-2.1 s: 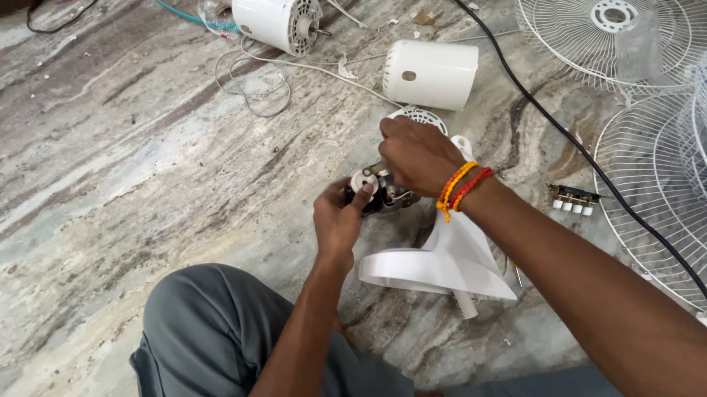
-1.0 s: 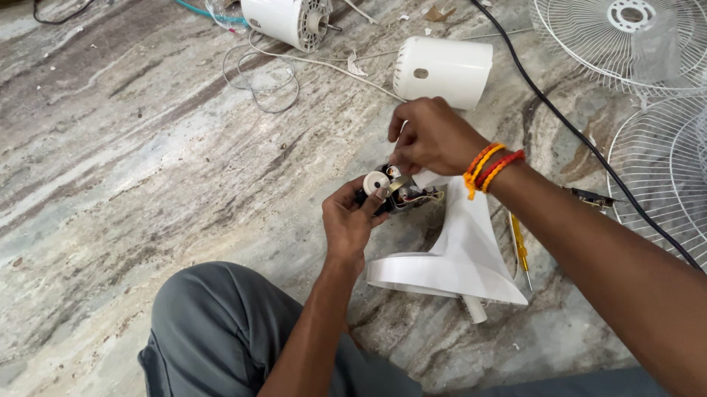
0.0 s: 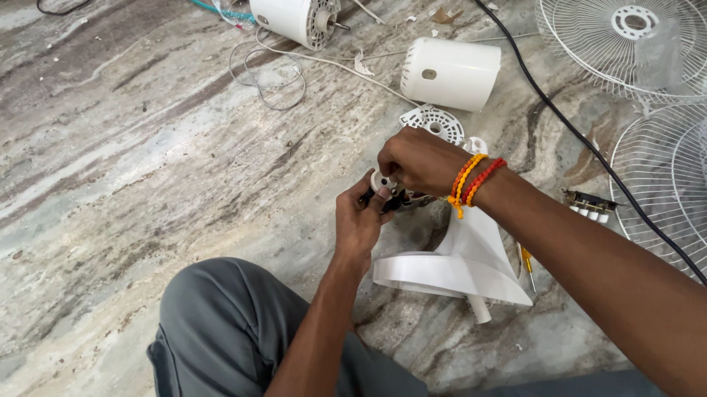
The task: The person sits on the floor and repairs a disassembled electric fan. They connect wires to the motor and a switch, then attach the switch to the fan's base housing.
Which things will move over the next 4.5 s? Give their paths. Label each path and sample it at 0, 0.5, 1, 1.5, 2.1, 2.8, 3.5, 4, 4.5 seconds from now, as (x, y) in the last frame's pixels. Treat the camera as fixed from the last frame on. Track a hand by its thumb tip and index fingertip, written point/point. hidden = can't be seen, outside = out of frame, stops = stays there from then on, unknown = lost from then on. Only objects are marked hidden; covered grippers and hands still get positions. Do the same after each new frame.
grey fan motor with gearbox and white bracket: (400, 197) (399, 197) (399, 198) (400, 198) (401, 197) (399, 198) (410, 183) (405, 184) (406, 188)
right hand: (397, 176)/(393, 176) (398, 179)/(391, 178) (396, 179)/(391, 181) (394, 179)/(387, 181) (397, 178)/(390, 176) (393, 176)/(394, 178) (461, 124)/(460, 118) (527, 166)/(528, 162) (515, 197)/(516, 189)

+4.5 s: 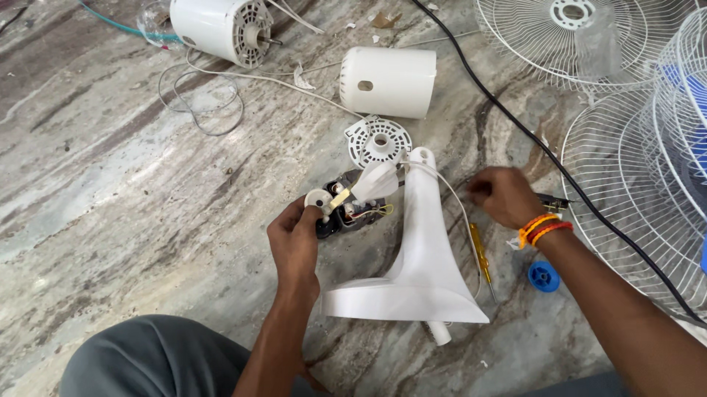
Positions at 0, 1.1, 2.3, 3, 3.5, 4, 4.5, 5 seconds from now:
grey fan motor with gearbox and white bracket: (349, 205) (352, 201) (347, 219) (345, 220) (350, 219) (352, 217) (358, 218) (360, 213)
left hand: (316, 210)/(318, 197) (320, 207)/(320, 190) (335, 210)/(324, 190) (337, 215)/(324, 192) (340, 215)/(322, 192) (339, 214)/(326, 196) (339, 214)/(330, 203) (336, 207)/(328, 198)
right hand: (470, 197)/(470, 188) (458, 148)/(456, 128) (334, 199)/(332, 197) (329, 193)/(325, 192) (335, 193)/(326, 194) (334, 199)/(329, 197) (344, 211)/(341, 204) (343, 200)/(343, 197)

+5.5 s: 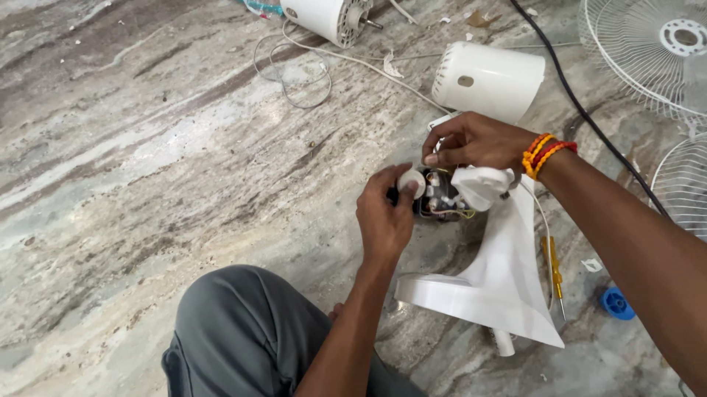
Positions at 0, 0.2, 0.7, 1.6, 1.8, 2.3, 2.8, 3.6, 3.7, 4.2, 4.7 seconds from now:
left hand: (415, 181)/(406, 164) (404, 169)/(402, 158) (410, 159)/(402, 155) (402, 161)/(406, 156) (416, 173)/(409, 151) (427, 176)/(412, 154) (425, 169)/(415, 157) stops
right hand: (426, 164)/(426, 167) (422, 172)/(418, 170) (425, 177)/(428, 175) (415, 171)/(428, 169) (415, 171)/(432, 168) (418, 173)/(430, 170) (422, 168)/(434, 169) (426, 158)/(422, 157) (427, 161)/(426, 160) (419, 163)/(425, 164) (433, 137)/(437, 140)

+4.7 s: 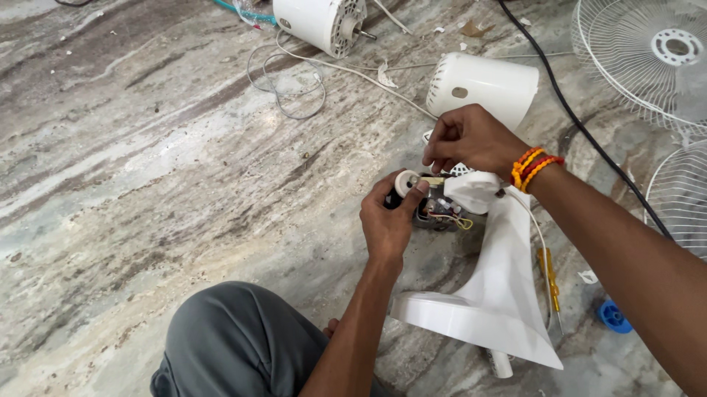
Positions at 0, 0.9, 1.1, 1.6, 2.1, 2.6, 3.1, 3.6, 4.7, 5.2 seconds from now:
grey fan motor with gearbox and white bracket: (435, 206) (440, 204) (435, 210) (439, 211) (445, 213) (450, 210) (447, 208) (457, 207) stops
left hand: (425, 184)/(411, 175) (425, 201)/(404, 165) (427, 199)/(413, 169) (437, 207)/(427, 185) (434, 202)/(429, 185) (434, 202)/(426, 185) (440, 207)/(428, 187) (453, 222)/(447, 196) (441, 195)/(426, 167) (442, 212)/(429, 186)
right hand: (428, 151)/(431, 154) (426, 157)/(421, 146) (419, 169)/(414, 160) (444, 161)/(445, 160) (457, 161)/(459, 157) (506, 118)/(504, 116) (518, 158)/(515, 148) (482, 221)/(508, 192) (475, 194)/(488, 164) (481, 202)/(497, 173)

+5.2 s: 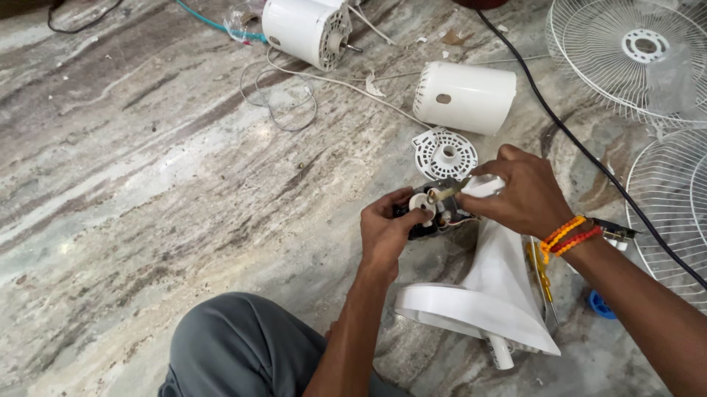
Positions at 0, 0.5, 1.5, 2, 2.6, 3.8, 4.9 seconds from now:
grey fan motor with gearbox and white bracket: (437, 207) (437, 208) (442, 202) (433, 212) (438, 229) (424, 216) (424, 224)
left hand: (428, 215)/(414, 191) (425, 213)/(416, 195) (439, 231)/(414, 197) (421, 206)/(403, 191) (406, 210)/(401, 192) (413, 218)/(394, 182) (422, 262)/(410, 195)
right hand: (463, 203)/(477, 174) (461, 201)/(480, 176) (480, 166)/(504, 171) (476, 172)/(496, 189) (478, 184)/(511, 186) (573, 291)/(561, 283) (528, 256)/(529, 248)

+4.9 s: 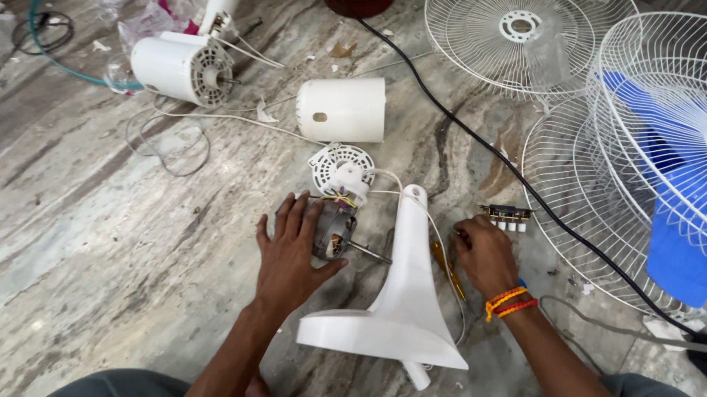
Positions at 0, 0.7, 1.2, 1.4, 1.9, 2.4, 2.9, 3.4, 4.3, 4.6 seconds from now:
white fan base housing: (398, 309) (398, 309) (398, 309) (398, 309) (415, 308) (405, 305) (396, 309) (396, 340) (365, 289) (372, 295)
push-button speed switch: (507, 217) (517, 205) (512, 206) (505, 229) (508, 286) (503, 299) (515, 323) stops
white motor cable: (440, 243) (440, 243) (440, 243) (440, 243) (440, 243) (440, 243) (442, 248) (488, 251) (546, 252) (536, 274)
left hand: (346, 265)/(319, 202) (340, 258)/(314, 198) (334, 246)/(323, 190) (324, 229)/(313, 189) (385, 335)/(376, 290) (357, 300)/(348, 275) (330, 288)/(325, 275) (343, 319)/(334, 299) (301, 270)/(314, 270) (306, 276)/(320, 276)
right hand: (455, 236)/(455, 227) (511, 225)/(518, 197) (505, 202)/(504, 199) (503, 215)/(498, 215) (491, 261)/(489, 255) (481, 277)/(499, 269) (441, 255)/(434, 246) (465, 216)/(459, 220) (536, 211)/(516, 197) (517, 277)/(523, 247)

